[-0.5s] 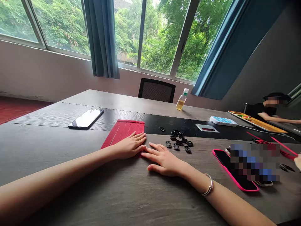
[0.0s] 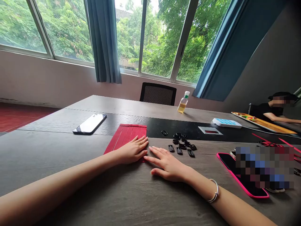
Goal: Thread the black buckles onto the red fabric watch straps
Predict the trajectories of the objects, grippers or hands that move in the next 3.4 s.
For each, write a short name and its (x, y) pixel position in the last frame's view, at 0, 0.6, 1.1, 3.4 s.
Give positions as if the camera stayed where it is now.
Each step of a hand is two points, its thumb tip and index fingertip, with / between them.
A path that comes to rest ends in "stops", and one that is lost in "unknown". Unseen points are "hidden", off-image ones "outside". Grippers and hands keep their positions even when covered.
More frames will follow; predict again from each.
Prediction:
left hand: (147, 152)/(149, 143) (131, 144)/(139, 136) (127, 161)/(139, 150) (125, 197)/(142, 192)
right hand: (149, 173)/(143, 158) (149, 173)/(143, 159) (149, 173)/(143, 157) (156, 181)/(148, 180)

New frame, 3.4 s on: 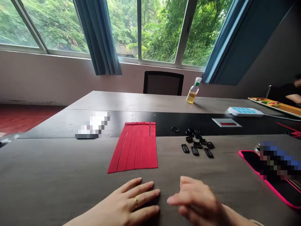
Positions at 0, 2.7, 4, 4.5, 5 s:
left hand: (141, 217)/(160, 210) (143, 188)/(155, 170) (142, 186)/(146, 160) (141, 189)/(146, 161) (168, 179)/(172, 165)

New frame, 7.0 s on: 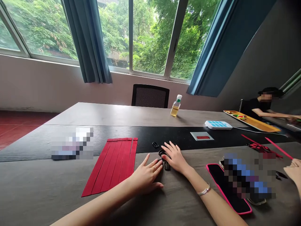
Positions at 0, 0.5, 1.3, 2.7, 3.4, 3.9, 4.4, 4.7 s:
black plastic buckle: (151, 157) (141, 150) (141, 144) stops
black plastic buckle: (167, 166) (148, 163) (139, 148) stops
black plastic buckle: (177, 166) (177, 166) (177, 166) (140, 157) (141, 160) (140, 153) stops
left hand: (162, 187)/(163, 168) (136, 152)/(143, 148) (131, 150)/(139, 146) (135, 175)/(143, 166) unknown
right hand: (162, 157)/(160, 149) (146, 172)/(146, 159) (139, 161)/(140, 149) (143, 172)/(142, 162) (146, 160)/(143, 163) (144, 163)/(140, 157) (147, 160)/(144, 152) (179, 148)/(174, 146)

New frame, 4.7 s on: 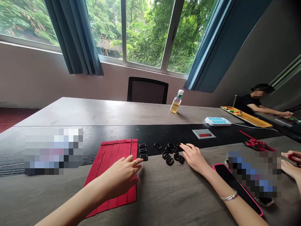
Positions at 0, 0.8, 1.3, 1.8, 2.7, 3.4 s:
black plastic buckle: (180, 148) (145, 166) stops
black plastic buckle: (181, 159) (181, 159) (181, 159) (175, 181) (145, 172) (146, 172)
left hand: (136, 178)/(141, 170) (137, 184)/(142, 177) (137, 185)/(142, 176) (137, 183)/(144, 173) stops
right hand: (185, 150)/(179, 147) (142, 197)/(142, 180) (146, 189)/(145, 175) (175, 196)/(173, 180) (143, 195)/(142, 173) (179, 193)/(175, 179)

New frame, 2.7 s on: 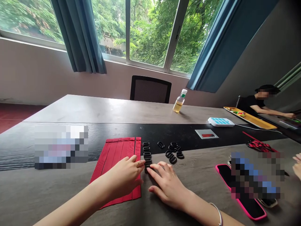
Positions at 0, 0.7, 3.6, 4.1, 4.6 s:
black plastic buckle: hidden (179, 177) (148, 181) (148, 181) hidden
left hand: (141, 181)/(144, 170) (141, 181)/(146, 171) (139, 181)/(141, 169) (138, 182)/(140, 169) (150, 210)/(157, 196)
right hand: (147, 192)/(145, 170) (183, 191)/(178, 177) unknown

